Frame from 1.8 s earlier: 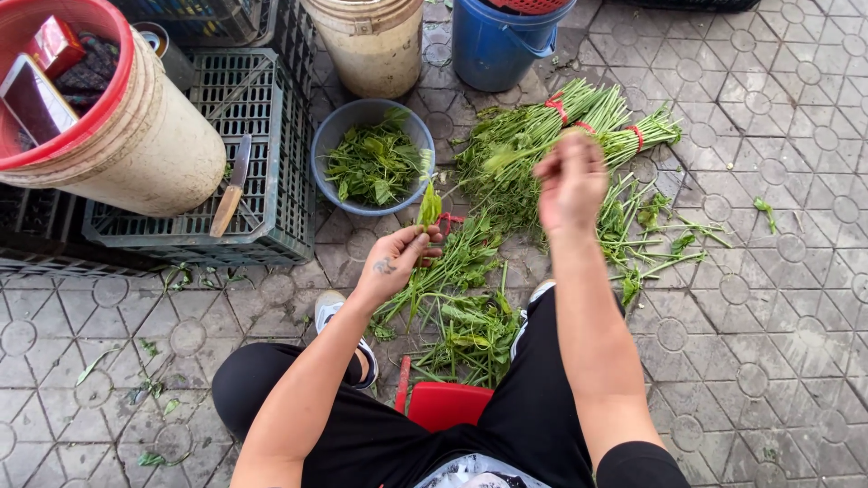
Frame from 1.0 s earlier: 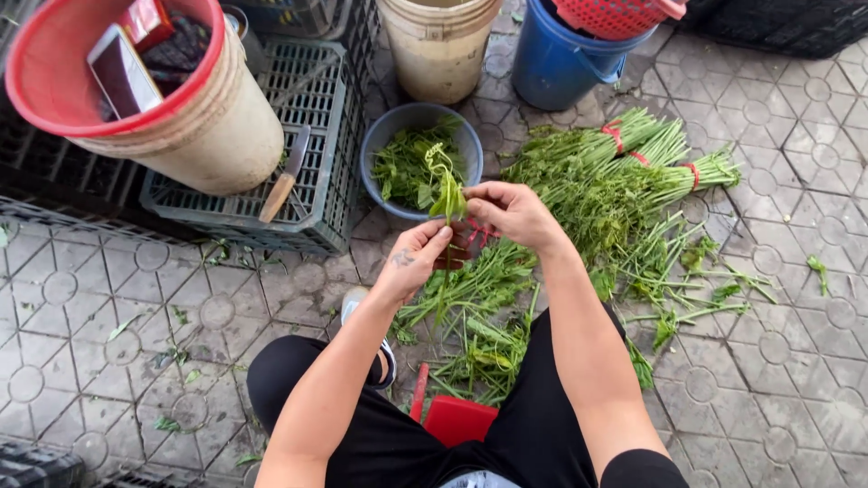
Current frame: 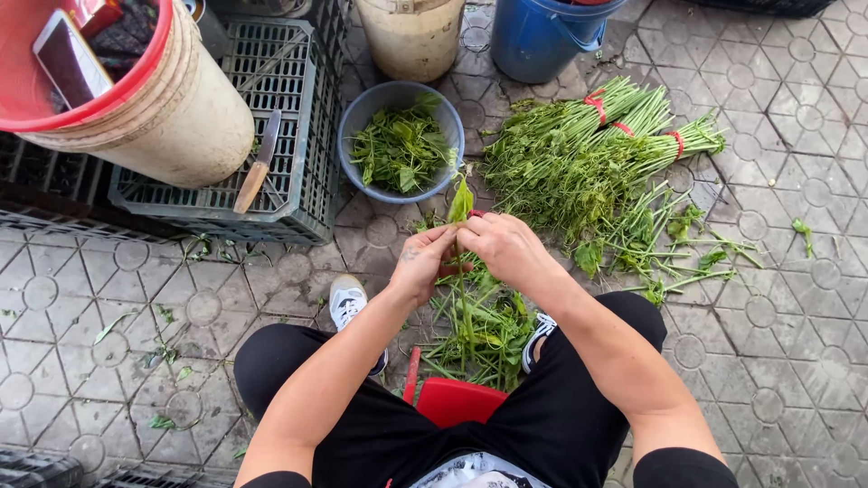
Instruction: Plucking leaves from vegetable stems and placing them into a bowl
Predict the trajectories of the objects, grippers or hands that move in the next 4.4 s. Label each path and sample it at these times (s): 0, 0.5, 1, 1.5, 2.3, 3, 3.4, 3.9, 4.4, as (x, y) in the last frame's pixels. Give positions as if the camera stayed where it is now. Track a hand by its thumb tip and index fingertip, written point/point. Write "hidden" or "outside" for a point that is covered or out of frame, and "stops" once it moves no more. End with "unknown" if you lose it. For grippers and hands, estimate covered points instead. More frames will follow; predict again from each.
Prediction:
leafy green vegetable stem: (458, 228) (466, 222) (471, 221) (477, 223) (466, 191) (482, 233) (498, 213) (414, 190) (446, 215)
left hand: (455, 228)/(465, 225) (467, 225)/(479, 231) (475, 219)/(485, 239) (477, 219)/(490, 236) (460, 200)/(470, 194) (475, 241)/(476, 227) (480, 239)/(484, 234) (416, 210)/(427, 206) (448, 228)/(462, 230)
right hand: (467, 239)/(464, 239) (494, 204)/(487, 198) (488, 229)/(479, 226) (485, 244)/(479, 246) (477, 368)/(465, 362) (493, 239)/(489, 230) (548, 185)/(545, 178) (528, 210)/(528, 200) (456, 195)/(449, 189)

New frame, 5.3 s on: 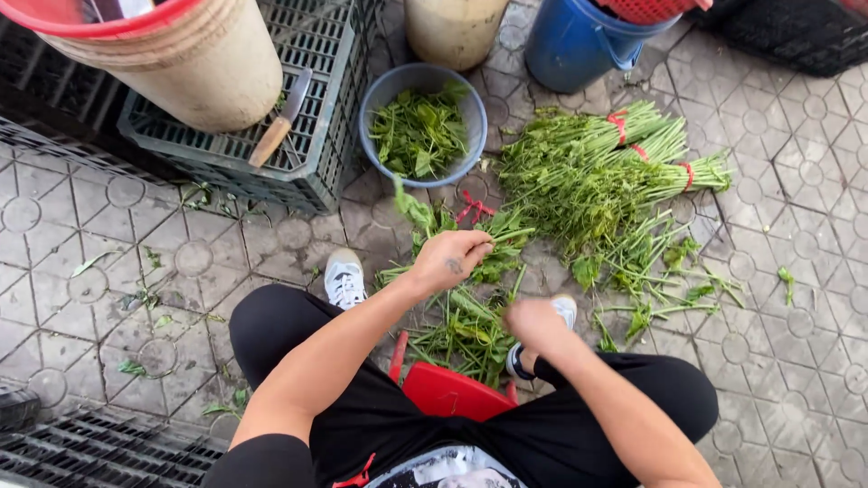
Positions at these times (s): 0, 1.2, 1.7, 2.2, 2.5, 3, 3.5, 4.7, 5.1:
leafy green vegetable stem: (488, 241) (511, 207) (504, 214) (475, 253) (471, 233) (484, 225) (438, 193) (503, 231) (512, 308)
left hand: (491, 243)/(491, 244) (478, 239)/(479, 237) (498, 226)/(499, 235) (470, 258)/(464, 261) (465, 238)/(460, 241) (484, 230)/(502, 217) (446, 180)/(467, 183) (491, 242)/(489, 240) (502, 283)/(494, 284)
right hand: (508, 324)/(517, 326) (570, 208)/(563, 204) (532, 208)/(528, 201) (678, 177)/(673, 165) (533, 193)/(530, 164) (521, 201)/(508, 199) (477, 288)/(468, 251) (523, 237)/(522, 242) (538, 222)/(533, 227)

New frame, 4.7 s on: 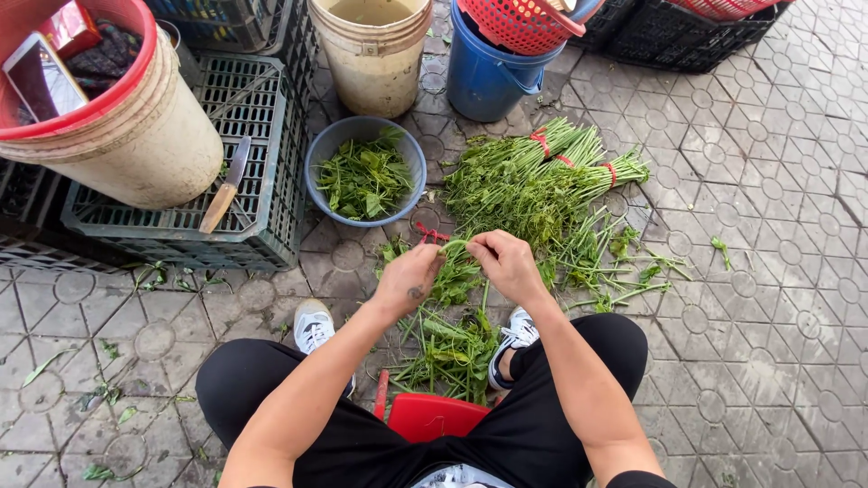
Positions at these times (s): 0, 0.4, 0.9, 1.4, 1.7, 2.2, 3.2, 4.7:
blue plastic bowl of greens: (365, 171) (365, 171) (365, 171) (364, 164) (377, 173) (390, 230) (359, 208) (370, 213)
leafy green vegetable stem: (453, 245) (478, 316) hidden hidden hidden hidden hidden hidden
left hand: (444, 258)/(443, 258) (464, 294)/(458, 297) (446, 372)/(440, 355) (418, 298)/(420, 283) (416, 278)/(427, 249) (430, 289)/(429, 283) (327, 194)/(314, 182) (368, 209)/(358, 182)
right hand: (470, 246)/(470, 251) (479, 229)/(477, 235) (456, 240)/(455, 238) (388, 228)/(395, 240) (393, 220)/(401, 227) (448, 224)/(470, 217) (389, 191)/(388, 194) (378, 262)/(375, 254)

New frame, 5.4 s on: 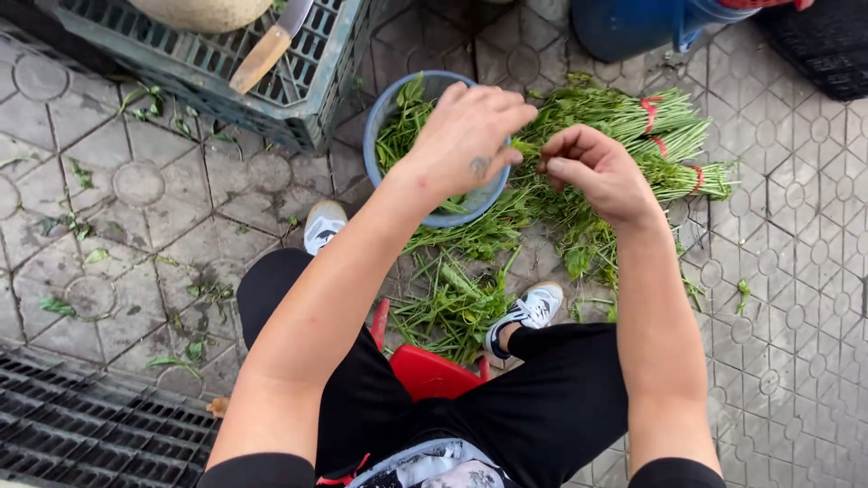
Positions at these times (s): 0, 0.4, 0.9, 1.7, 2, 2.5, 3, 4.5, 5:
blue plastic bowl of greens: (434, 149) (434, 149) (443, 144) (421, 126) (420, 131) (432, 109) (447, 79) stops
leafy green vegetable stem: hidden hidden hidden hidden hidden hidden hidden (635, 267) (605, 246)
left hand: (519, 156)/(534, 111) (529, 192)/(523, 196) (464, 133)/(463, 96) (436, 138)/(434, 110) (413, 123)/(410, 84) (422, 129)/(420, 92) (455, 147)/(451, 118) (526, 179)/(533, 153) (598, 277)/(583, 277)
right hand: (549, 165)/(545, 153) (594, 167)/(586, 160) (501, 153)/(500, 147) (455, 147)/(466, 119) (476, 143)/(477, 134) (451, 192)/(446, 194) (516, 242)/(509, 243) (642, 245)/(641, 230) (517, 318)/(518, 296)

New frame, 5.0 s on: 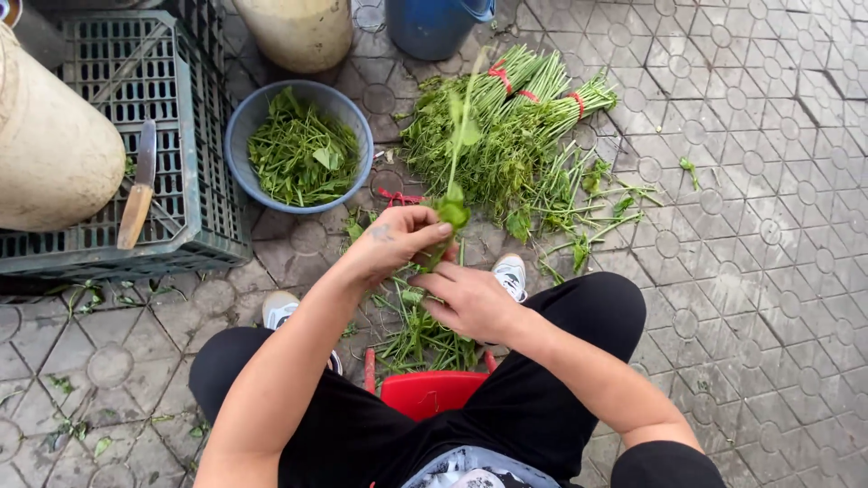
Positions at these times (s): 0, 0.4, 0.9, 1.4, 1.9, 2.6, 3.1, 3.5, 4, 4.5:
leafy green vegetable stem: (452, 203) (417, 195) (402, 196) (386, 215) (374, 188) (303, 183) (225, 155) (288, 167) (346, 169) (347, 166)
left hand: (458, 230)/(453, 237) (394, 229)/(400, 235) (367, 228)/(373, 236) (376, 225)/(380, 219) (354, 208)/(355, 200) (288, 202)/(296, 206) (208, 189)/(226, 197) (261, 197)/(270, 192) (338, 213)/(340, 201) (360, 170)/(366, 176)
right hand: (420, 299)/(412, 281) (483, 158)/(490, 94) (570, 119)/(569, 144) (453, 192)/(441, 180) (430, 162)/(427, 162) (464, 120)/(466, 124) (429, 180)/(439, 192) (329, 108)/(318, 72) (361, 102)/(356, 99) (356, 161)/(356, 164)

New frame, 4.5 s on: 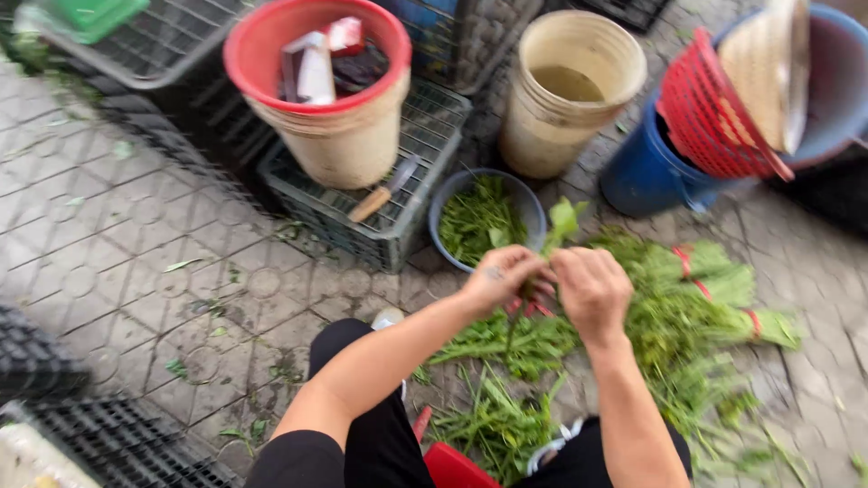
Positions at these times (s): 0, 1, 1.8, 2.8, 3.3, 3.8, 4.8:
leafy green vegetable stem: (542, 255) (573, 288) (555, 270) (563, 298) (555, 298) (533, 308) (507, 282)
left hand: (547, 263)/(547, 270) (547, 303)/(557, 301) (528, 293)/(559, 286) (542, 321)/(554, 314) (542, 311)/(545, 294) (527, 325)/(529, 312) (503, 303)/(518, 295)
right hand: (556, 256)/(554, 258) (651, 268)/(646, 275) (604, 270)/(597, 275) (604, 280)/(599, 290) (626, 295)/(629, 318) (536, 315)/(544, 310) (565, 307)/(565, 306)

